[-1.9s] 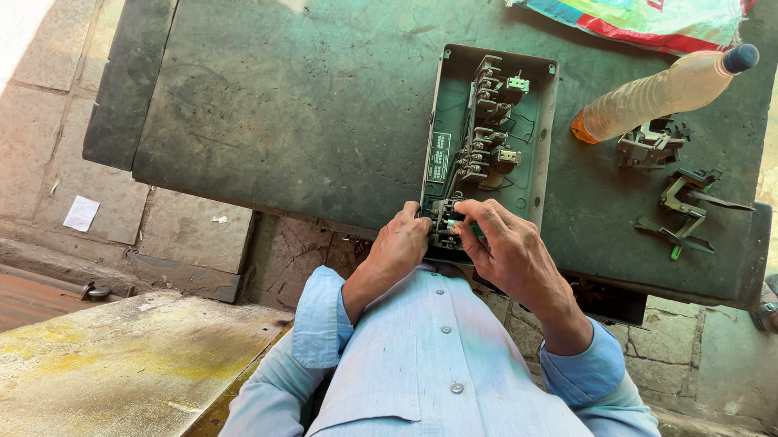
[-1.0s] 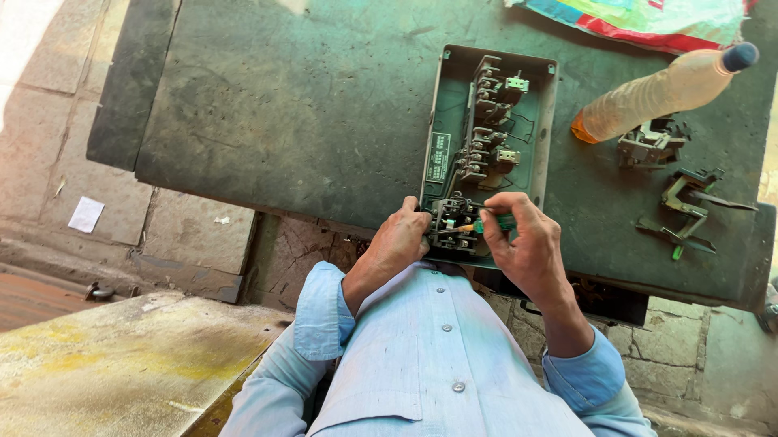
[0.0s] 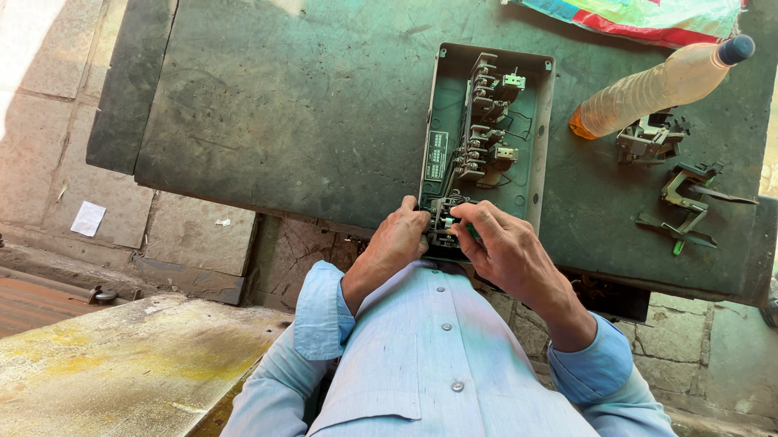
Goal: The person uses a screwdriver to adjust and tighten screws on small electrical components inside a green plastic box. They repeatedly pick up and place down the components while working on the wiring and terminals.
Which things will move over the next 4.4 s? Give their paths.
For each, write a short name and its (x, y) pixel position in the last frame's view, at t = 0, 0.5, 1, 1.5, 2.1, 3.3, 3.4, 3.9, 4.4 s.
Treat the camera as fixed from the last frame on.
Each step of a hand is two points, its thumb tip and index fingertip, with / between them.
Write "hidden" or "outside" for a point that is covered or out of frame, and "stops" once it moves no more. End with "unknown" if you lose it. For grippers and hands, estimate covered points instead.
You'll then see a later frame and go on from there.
green-handled screwdriver: (453, 229) (469, 223) (456, 228) (456, 235) (473, 238) (464, 239) (461, 239) (465, 239) (456, 229)
right hand: (455, 230)/(455, 212) (478, 205)/(483, 193) (456, 234)/(458, 218) (459, 234)/(460, 220) (484, 230)/(489, 218) (468, 238)/(471, 225) (467, 241)/(469, 226) (469, 242)/(469, 224) (451, 228)/(461, 216)

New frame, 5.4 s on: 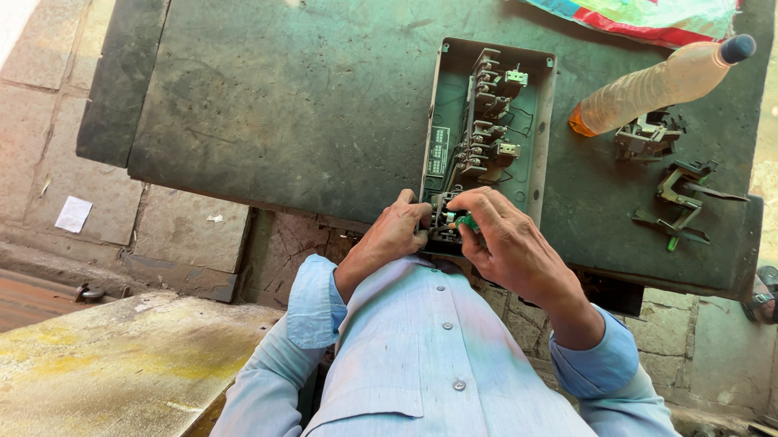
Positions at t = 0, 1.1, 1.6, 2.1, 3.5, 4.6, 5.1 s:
green-handled screwdriver: (459, 222) (466, 214) (461, 216) (447, 210) hidden (463, 210) (466, 213)
left hand: (421, 236)/(423, 225) (423, 226)/(426, 207) (423, 227)/(425, 211) (435, 221)/(440, 210) (449, 216)/(447, 202) (422, 221)/(423, 212) (422, 226)/(425, 212)
right hand: (458, 226)/(454, 203) (469, 216)/(469, 197) (463, 218)/(460, 198) (453, 224)/(442, 201) (436, 205)/(441, 191) (457, 207)/(455, 192) (464, 208)/(463, 194)

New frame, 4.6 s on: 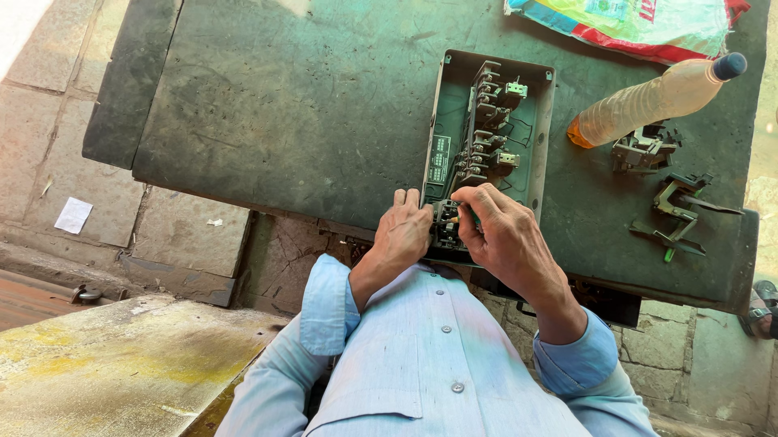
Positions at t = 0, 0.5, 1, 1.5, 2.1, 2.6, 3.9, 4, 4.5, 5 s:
green-handled screwdriver: (463, 215) (466, 218) (467, 220) (474, 219) (477, 221) (477, 224) (482, 233) (475, 232) (467, 234) (499, 233)
left hand: (422, 227)/(423, 218) (422, 232)/(425, 218) (427, 216)/(431, 209) (428, 206)/(430, 200) (422, 230)/(426, 222) (433, 211)/(432, 204) (426, 241)/(427, 227) (425, 242)/(426, 231) (428, 231)/(424, 223) (445, 263)/(448, 193)
right hand: (458, 211)/(456, 197) (464, 213)/(464, 199) (469, 209)/(470, 195) (475, 209)/(477, 194) (484, 212)/(485, 194) (481, 216)/(481, 198) (490, 228)/(492, 210) (479, 227)/(480, 209) (469, 231)/(469, 218) (512, 223)/(519, 205)

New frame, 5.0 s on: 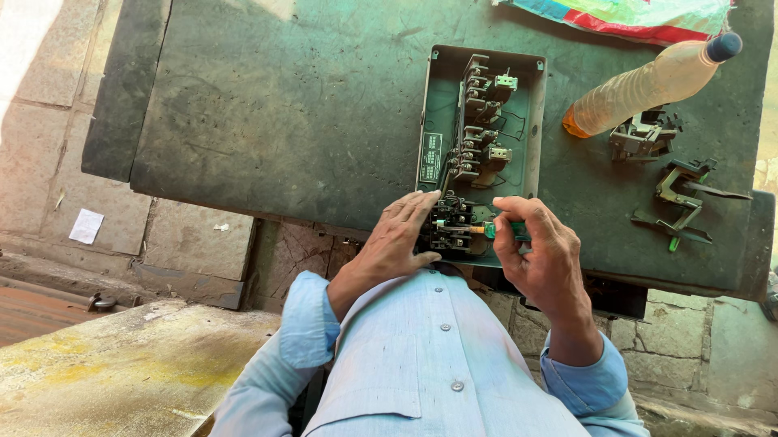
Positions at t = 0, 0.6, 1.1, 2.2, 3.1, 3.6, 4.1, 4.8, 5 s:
green-handled screwdriver: (481, 229) (494, 232) (489, 236) (488, 236) (435, 222) (439, 211) (432, 196) (443, 222) (435, 217)
grey and black relay block: (450, 225) (451, 228) (447, 227) (445, 226) (425, 224) (421, 221) (429, 224) stops
right hand: (494, 219)/(499, 201) (515, 217)/(525, 200) (507, 226)/(518, 207) (512, 225)/(526, 211) (448, 218)/(449, 200) (454, 169)/(457, 162) (431, 175)/(432, 157) (442, 207)/(442, 188) (425, 203)/(425, 186)

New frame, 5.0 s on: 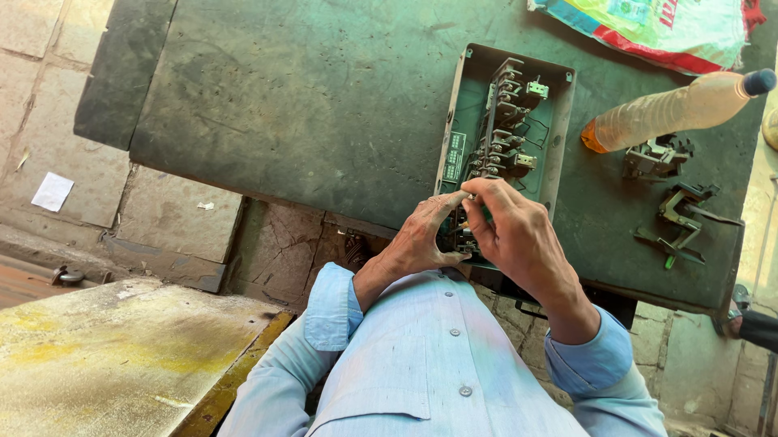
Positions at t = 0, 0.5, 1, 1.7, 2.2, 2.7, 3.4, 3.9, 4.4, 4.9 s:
green-handled screwdriver: (474, 220) (503, 218) (540, 228) (560, 233) (571, 234) (600, 229) (529, 241) (562, 244) (550, 232) (542, 243)
grey and black relay block: (462, 226) (461, 223) (463, 225) (456, 229) (467, 212) (470, 221) (493, 253) (519, 263) (519, 264) (489, 260)
left hand: (464, 258)/(464, 190) (462, 252)/(462, 186) (461, 247)/(455, 184) (443, 255)/(446, 193) (454, 231)/(451, 179) (462, 204)/(465, 178) (506, 232)/(490, 224) (506, 246)/(507, 229) (487, 244)/(490, 237) (462, 217)/(508, 218)
right hand: (466, 205)/(468, 188) (536, 196)/(544, 187) (597, 213)/(605, 206) (616, 221)/(623, 215) (639, 226)/(644, 221) (674, 239)/(659, 249) (534, 278)/(512, 243) (567, 281)/(539, 253) (569, 280)/(520, 250) (531, 277)/(515, 252)

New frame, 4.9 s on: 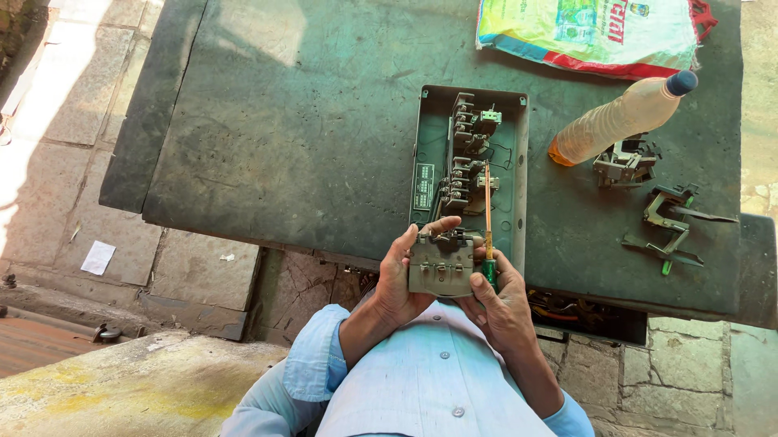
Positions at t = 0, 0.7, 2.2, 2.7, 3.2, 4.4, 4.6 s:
green-handled screwdriver: (489, 242) (488, 247) (516, 297) (503, 301) (509, 312) (507, 317) (504, 319)
grey and black relay block: (441, 263) (434, 266) (446, 235) (435, 228) (439, 241) (441, 244) (440, 248)
left hand: (409, 226)/(454, 223) (404, 225)/(452, 223) (416, 206)/(465, 189) (414, 209)/(462, 186) (435, 249)/(469, 213) (442, 250)/(472, 222) (442, 256)/(471, 226)
right hand: (478, 274)/(469, 254) (468, 276)/(469, 262) (523, 323)/(526, 294) (505, 327)/(512, 298) (510, 335)/(516, 304) (512, 342)/(514, 315) (510, 345)/(513, 322)

